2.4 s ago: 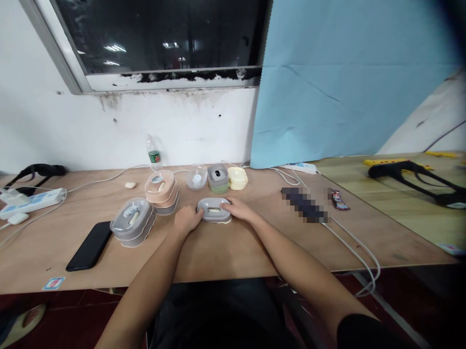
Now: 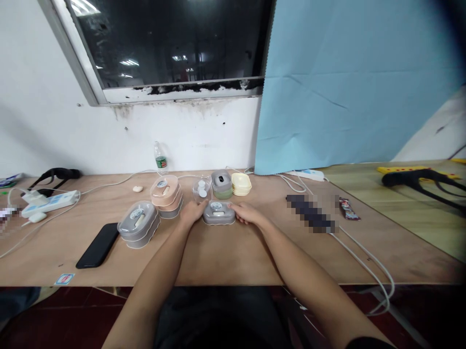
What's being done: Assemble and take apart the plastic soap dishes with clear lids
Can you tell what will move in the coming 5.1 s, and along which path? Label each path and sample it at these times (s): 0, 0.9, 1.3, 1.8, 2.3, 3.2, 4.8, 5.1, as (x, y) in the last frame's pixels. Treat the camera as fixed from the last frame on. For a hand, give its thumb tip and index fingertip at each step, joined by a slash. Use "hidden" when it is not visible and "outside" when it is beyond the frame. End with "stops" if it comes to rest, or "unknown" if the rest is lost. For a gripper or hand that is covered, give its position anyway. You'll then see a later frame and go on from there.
grey soap dish body: (218, 213) (179, 224) (173, 229) (167, 233) stops
clear lid with sticker: (218, 208) (179, 220) (173, 225) (167, 229) stops
cream soap dish base: (241, 182) (241, 182) (241, 182) (241, 178) (229, 212) (228, 221) (228, 221) hidden
grey soap dish body: (221, 180) (221, 180) (221, 180) (221, 180) (221, 180) (225, 204) (229, 216) (229, 216)
clear lid with sticker: (202, 187) (202, 187) (202, 187) (202, 187) (202, 187) (202, 187) (230, 202) (229, 212)
left hand: (208, 200)/(203, 209) (181, 233)/(180, 222) (175, 236)/(172, 226) (211, 221)/(209, 207) (215, 204)/(216, 200) (213, 204)/(211, 197) (216, 201)/(214, 204) (216, 202)/(215, 199)
right hand: (227, 204)/(237, 217) (211, 207)/(209, 195) (243, 190)/(245, 183) (247, 189)/(252, 190) (236, 202)/(236, 192) (238, 201)/(245, 212) unknown

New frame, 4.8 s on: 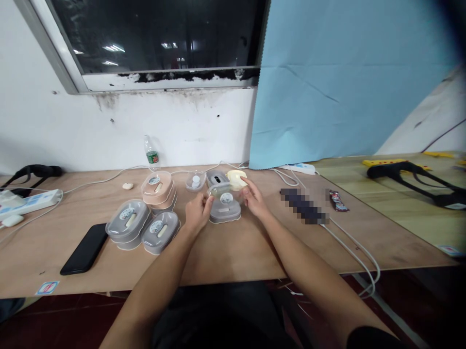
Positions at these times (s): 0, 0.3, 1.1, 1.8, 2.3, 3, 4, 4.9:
grey soap dish body: (225, 210) (225, 210) (220, 207) (219, 209) (207, 203) (180, 204) (186, 202) (186, 202)
clear lid with sticker: (226, 198) (225, 207) (220, 204) (219, 205) (207, 199) (180, 200) (186, 198) (186, 198)
cream soap dish base: (237, 178) (237, 178) (237, 178) (237, 178) (237, 178) (242, 175) (229, 216) (229, 222)
grey soap dish body: (216, 178) (216, 178) (216, 178) (216, 178) (216, 178) (216, 178) (217, 179) (228, 211)
left hand: (211, 197)/(209, 201) (212, 198)/(210, 195) (205, 198)/(207, 199) (205, 201)/(209, 195) (214, 208)/(206, 200) (202, 199)/(203, 187) (219, 193)/(220, 183) (215, 204)/(212, 206)

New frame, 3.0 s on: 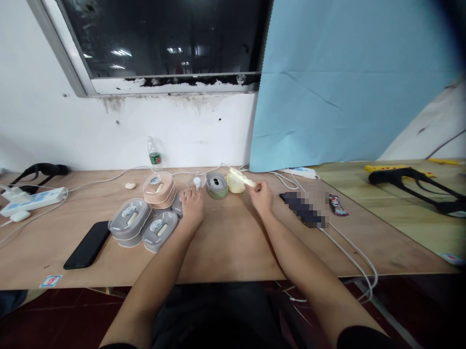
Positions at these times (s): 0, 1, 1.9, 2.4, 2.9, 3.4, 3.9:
cream soap dish base: (241, 177) (228, 217) (227, 223) stops
grey soap dish body: (216, 181) (216, 180) (227, 212) stops
clear lid with sticker: (197, 181) (197, 181) (197, 181) (197, 181) (200, 182) (216, 183) (228, 206)
left hand: (202, 200)/(203, 188) (219, 194)/(220, 184) (215, 205)/(212, 207) (210, 190)/(207, 187) (199, 189)/(199, 190) (199, 181)/(205, 181) (219, 199)/(213, 204)
right hand: (248, 185)/(253, 186) (232, 212)/(232, 202) (235, 208)/(234, 209) (235, 211)/(232, 207) (234, 208)/(233, 198) (240, 189)/(239, 184) (235, 197)/(240, 205)

